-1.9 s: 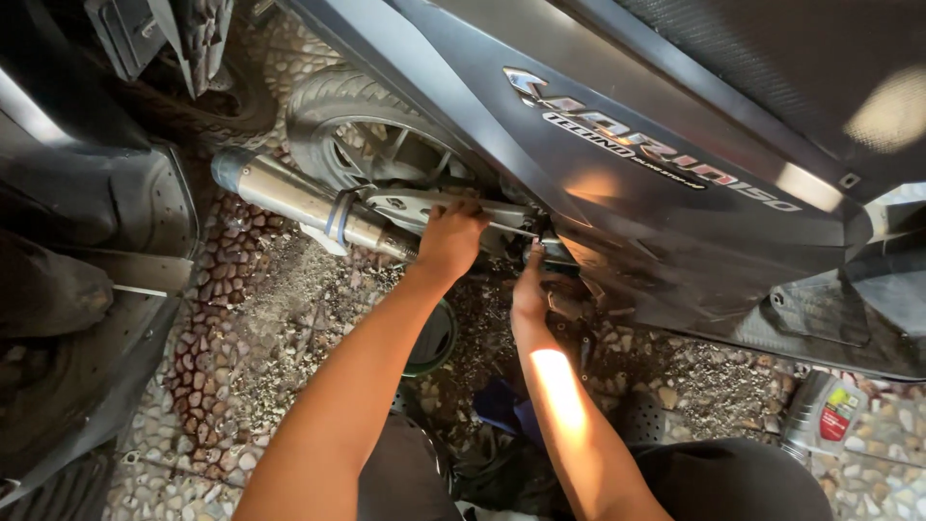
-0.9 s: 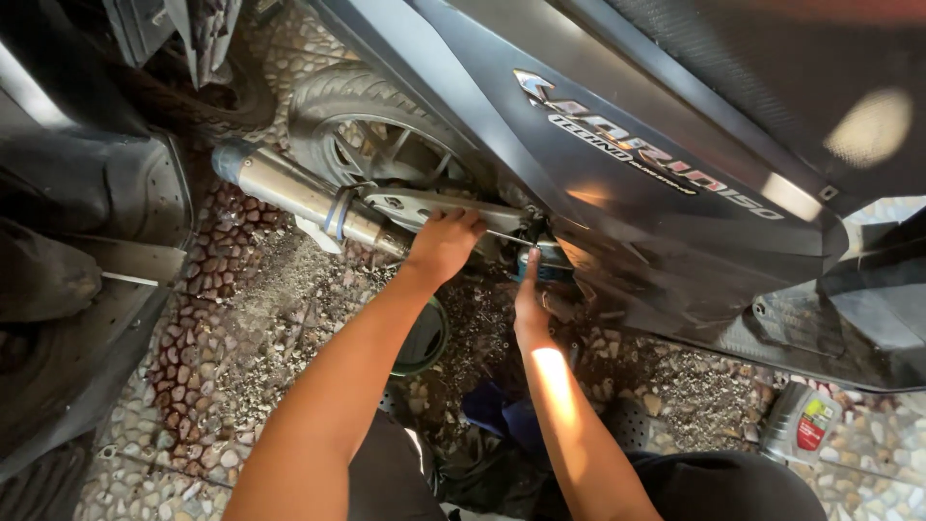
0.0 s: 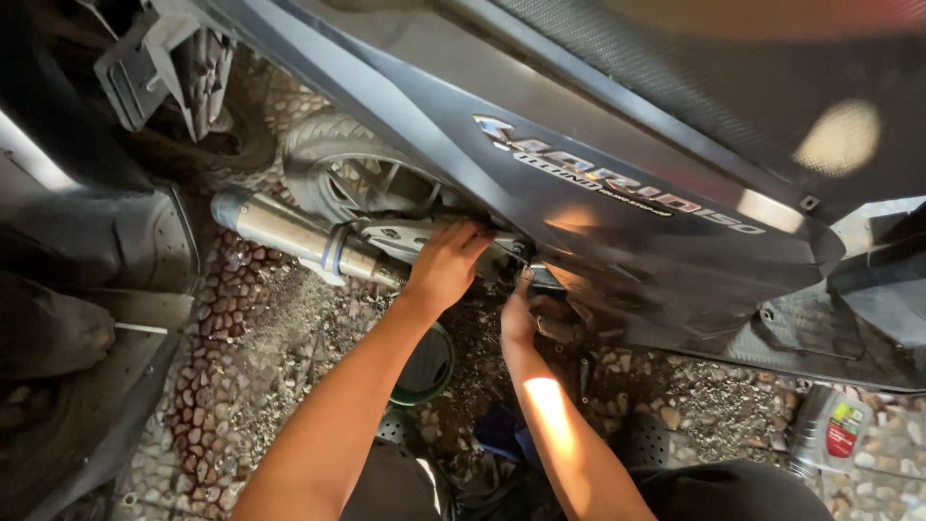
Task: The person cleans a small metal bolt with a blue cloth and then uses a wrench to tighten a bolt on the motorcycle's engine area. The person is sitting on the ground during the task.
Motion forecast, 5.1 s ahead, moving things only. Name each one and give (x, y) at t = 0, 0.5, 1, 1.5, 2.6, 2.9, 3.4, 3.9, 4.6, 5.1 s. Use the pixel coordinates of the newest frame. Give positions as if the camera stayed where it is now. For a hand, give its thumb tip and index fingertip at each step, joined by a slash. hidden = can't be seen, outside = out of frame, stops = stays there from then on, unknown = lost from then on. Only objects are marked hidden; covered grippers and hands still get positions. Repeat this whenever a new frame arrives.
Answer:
silver metal wrench: (499, 247) (497, 276) (489, 266) (486, 255) (485, 257) (496, 254) (487, 250) (487, 282) (497, 253) (486, 254)
left hand: (471, 259)/(492, 233) (475, 287)/(477, 283) (462, 274)/(465, 272) (448, 264)/(461, 249) (468, 258)/(465, 246) (475, 265)/(483, 253) (459, 255)/(473, 236) (467, 288)/(469, 289) (469, 268)/(487, 251) (464, 256)/(472, 245)
right hand: (526, 273)/(546, 296) (526, 273)/(544, 291) (527, 272)/(532, 285) (526, 269)/(539, 285) (519, 275)/(542, 281) (526, 273)/(540, 277) (519, 273)/(531, 280) (516, 275)/(547, 291) (523, 267)/(544, 275) (521, 278)/(543, 296)

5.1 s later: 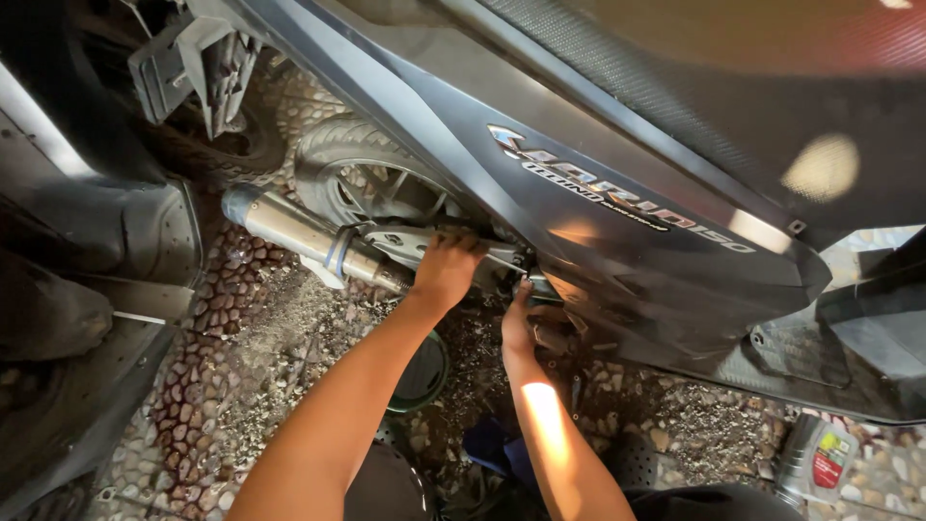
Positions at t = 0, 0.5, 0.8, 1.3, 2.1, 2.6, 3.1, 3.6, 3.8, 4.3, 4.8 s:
silver metal wrench: (495, 259) (497, 291) (496, 272) (512, 261) (506, 287) (508, 266) (506, 262) (497, 292) (497, 286) (504, 257) (494, 271)
left hand: (474, 258)/(482, 247) (480, 297)/(495, 286) (470, 277)/(484, 267) (486, 269)/(499, 253) (486, 296)/(507, 282) (485, 276)/(498, 266) (483, 267)/(493, 254) (479, 297)/(480, 299) (474, 291)/(477, 292) (471, 267)/(492, 249) (460, 274)/(474, 268)
right hand: (527, 285)/(548, 305) (522, 289)/(535, 298) (525, 287)/(506, 318) (534, 281)/(551, 308) (528, 284)/(556, 301) (531, 282)/(534, 285) (530, 281)/(555, 298) (530, 285)/(548, 299) (526, 285)/(534, 295) (532, 276)/(543, 304) (533, 282)/(554, 299)

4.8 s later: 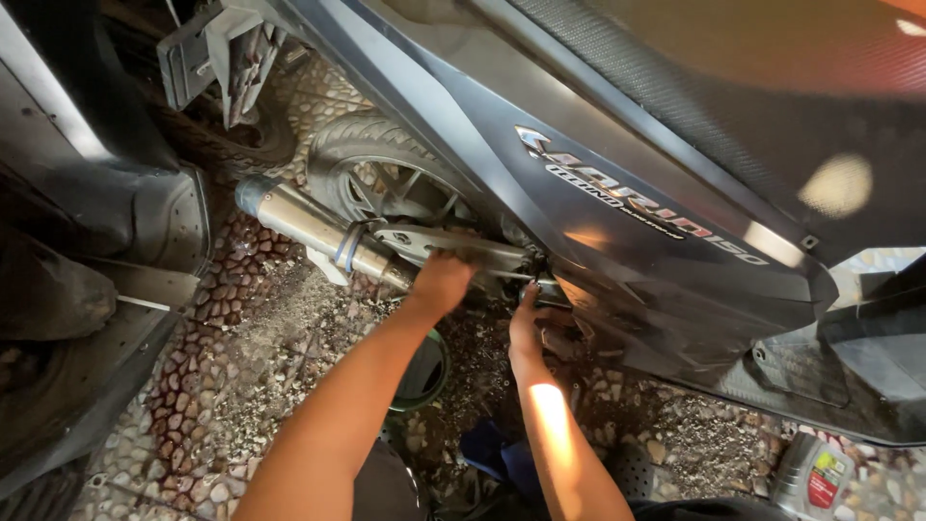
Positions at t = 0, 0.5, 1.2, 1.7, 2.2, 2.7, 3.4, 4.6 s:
silver metal wrench: (496, 274) (499, 292) (504, 258) (506, 262) (505, 263) (503, 287) (492, 294) (500, 260)
left hand: (464, 274)/(477, 269) (479, 298)/(479, 298) (475, 260)/(491, 245) (475, 264)/(494, 245) (480, 264)/(498, 249) (484, 294)/(481, 296) (473, 309)/(482, 304) (469, 258)/(484, 246)
right hand: (534, 286)/(553, 305) (532, 286)/(541, 296) (529, 284)/(559, 313) (529, 286)/(548, 309) (527, 288)/(564, 324) (532, 284)/(558, 313) (532, 283)/(542, 292) (528, 279)/(534, 300)

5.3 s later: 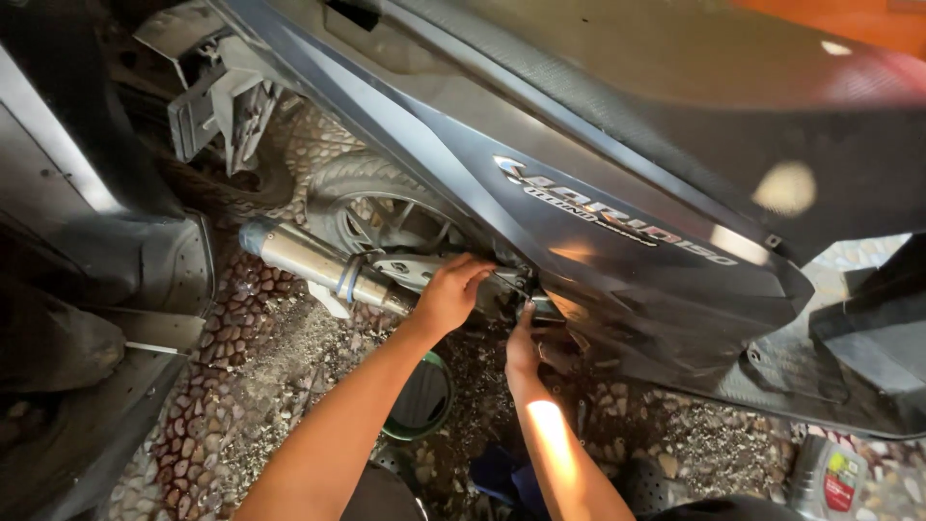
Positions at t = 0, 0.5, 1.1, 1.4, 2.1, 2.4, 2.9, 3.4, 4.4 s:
silver metal wrench: (502, 282) (503, 283) (497, 286) (500, 311) (491, 293) (498, 284) (496, 283) (494, 290) (484, 302)
left hand: (482, 274)/(492, 265) (470, 285)/(491, 264) (472, 288)/(485, 275) (478, 319)/(478, 320) (468, 297)/(472, 294) (476, 293)/(487, 278) (478, 279)/(485, 275) (474, 285)/(477, 281) (458, 302)/(461, 304)
right hand: (530, 304)/(541, 315) (528, 311)/(569, 341) (527, 303)/(548, 319) (528, 302)/(569, 332) (528, 303)/(565, 308) (522, 300)/(546, 306) (520, 302)/(553, 311) (523, 302)/(556, 317) (515, 305)/(566, 319)

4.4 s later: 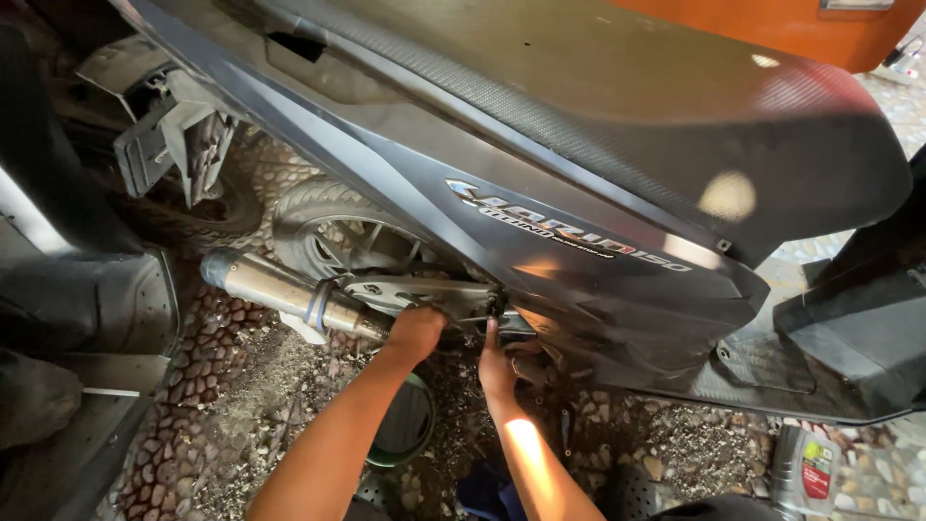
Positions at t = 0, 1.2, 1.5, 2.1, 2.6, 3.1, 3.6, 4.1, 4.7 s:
left hand: (435, 323)/(438, 325) (451, 344)/(457, 338) (455, 336)/(469, 324) (465, 322)/(479, 314) (455, 320)/(472, 313) (449, 325)/(463, 309) (455, 340)/(470, 324) (444, 331)/(445, 332) (447, 321)/(458, 306)
right hand: (491, 322)/(542, 333) (500, 328)/(534, 349) (495, 325)/(526, 334) (500, 328)/(526, 331) (497, 325)/(533, 327) (499, 329)/(529, 346) (493, 331)/(528, 349) (489, 333)/(529, 325) (501, 333)/(520, 350)

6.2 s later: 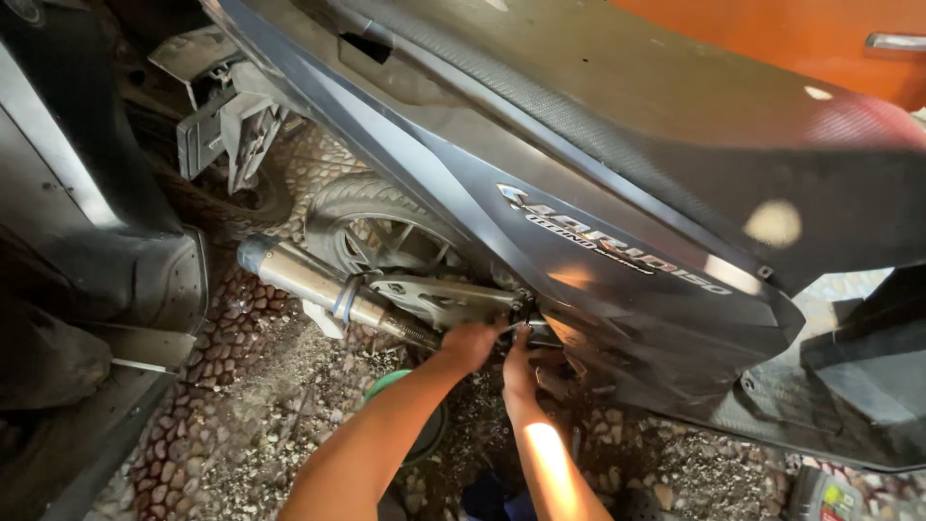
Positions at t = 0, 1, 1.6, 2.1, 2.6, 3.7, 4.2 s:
left hand: (486, 335)/(503, 320) (478, 327)/(475, 327) (469, 323)/(483, 315) (482, 315)/(484, 314) (474, 331)/(480, 331) (484, 349)/(502, 339) (474, 328)/(499, 323)
right hand: (524, 327)/(566, 359) (526, 332)/(573, 358) (527, 333)/(540, 340) (529, 330)/(573, 355) (524, 337)/(519, 362) (524, 342)/(566, 371) (529, 342)/(554, 349)

